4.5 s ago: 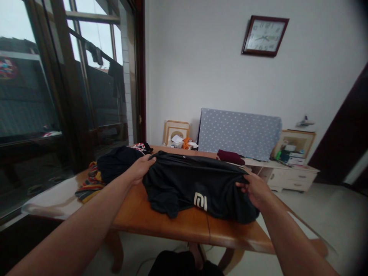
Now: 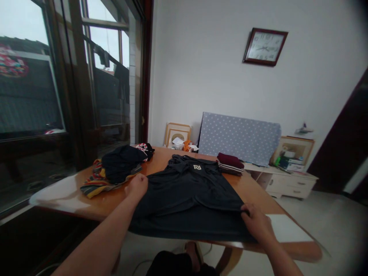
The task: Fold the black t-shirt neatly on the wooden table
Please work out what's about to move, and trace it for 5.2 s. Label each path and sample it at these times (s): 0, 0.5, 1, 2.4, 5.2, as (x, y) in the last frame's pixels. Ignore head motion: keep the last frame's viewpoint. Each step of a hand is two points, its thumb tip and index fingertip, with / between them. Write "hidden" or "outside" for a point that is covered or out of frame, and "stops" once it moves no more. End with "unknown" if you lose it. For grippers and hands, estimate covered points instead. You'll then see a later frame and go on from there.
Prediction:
black t-shirt with white logo: (191, 198) (187, 201) (184, 194) (167, 179) (172, 175)
left hand: (145, 179)/(145, 182) (138, 181)/(137, 179) (153, 171)/(153, 172) (155, 170)/(157, 169) (154, 172)/(149, 170)
right hand: (246, 214)/(243, 211) (241, 215)/(245, 221) (212, 183)/(212, 187) (160, 140)/(161, 139) unknown

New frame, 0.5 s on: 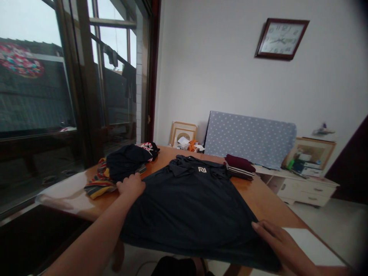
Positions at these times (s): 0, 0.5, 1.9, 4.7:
black t-shirt with white logo: (193, 209) (190, 200) (172, 181) (177, 177)
left hand: (142, 183)/(140, 180) (157, 172)/(158, 173) (159, 172)/(161, 170) (158, 174)/(154, 171)
right hand: (256, 230)/(260, 237) (221, 190)/(221, 194) (166, 139)/(166, 139) unknown

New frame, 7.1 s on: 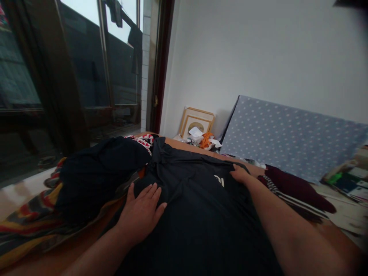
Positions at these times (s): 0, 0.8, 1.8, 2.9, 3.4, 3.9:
black t-shirt with white logo: (198, 219) (201, 227) (206, 257) outside outside outside
left hand: (165, 203)/(163, 191) (169, 206)/(162, 189) (168, 207)/(163, 192) outside unknown

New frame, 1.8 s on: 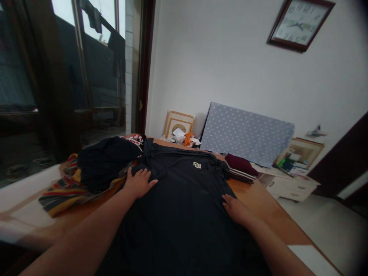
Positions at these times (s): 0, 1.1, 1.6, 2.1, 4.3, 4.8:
black t-shirt with white logo: (181, 205) (177, 231) (180, 210) (180, 225) (188, 222) (188, 223)
left hand: (156, 180)/(152, 174) (88, 218)/(95, 210) unknown
right hand: (225, 205)/(223, 197) (246, 256)/(238, 237) (287, 275)/(283, 253) outside/(266, 267) (236, 246)/(238, 230) (236, 245)/(238, 229)

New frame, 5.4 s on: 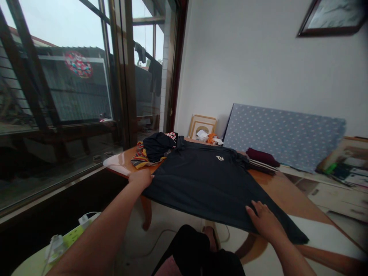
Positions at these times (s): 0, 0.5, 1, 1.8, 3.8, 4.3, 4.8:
black t-shirt with white logo: (207, 180) (208, 176) (208, 177) (209, 180) (230, 151) stops
stack of folded clothes with maroon top: (262, 161) (262, 161) (262, 161) (262, 161) (262, 157) (266, 155) (267, 153)
left hand: (154, 176)/(148, 177) (183, 174)/(179, 174) (184, 175)/(178, 173) (182, 170)/(177, 168) unknown
right hand: (249, 210)/(252, 203) (260, 216)/(263, 211) (297, 224)/(300, 230) (267, 202)/(266, 200) (278, 161)/(277, 164) (276, 159)/(276, 160) (276, 163)/(276, 163)

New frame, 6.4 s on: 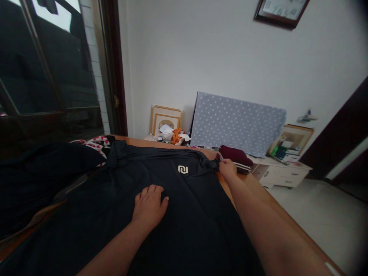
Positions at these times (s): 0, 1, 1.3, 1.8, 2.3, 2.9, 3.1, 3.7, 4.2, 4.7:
black t-shirt with white logo: (155, 215) (157, 219) (155, 220) (155, 221) (152, 218) (162, 220) (162, 220) (162, 220) (162, 220) (162, 214)
pile of dark and striped clothes: (43, 180) (43, 180) (43, 180) (43, 180) (43, 180) (43, 180) (43, 180) (18, 191) (25, 183) (14, 194)
left hand: (166, 197)/(164, 192) (167, 198)/(165, 193) (168, 198)/(165, 192) (170, 198)/(165, 193) (170, 199)/(165, 193) (168, 207)/(165, 195) (154, 208)/(153, 196) (67, 199)/(67, 181) (31, 211)/(53, 189) (106, 178)/(113, 176)
right hand: (221, 163)/(222, 163) (219, 175)/(222, 172) unknown

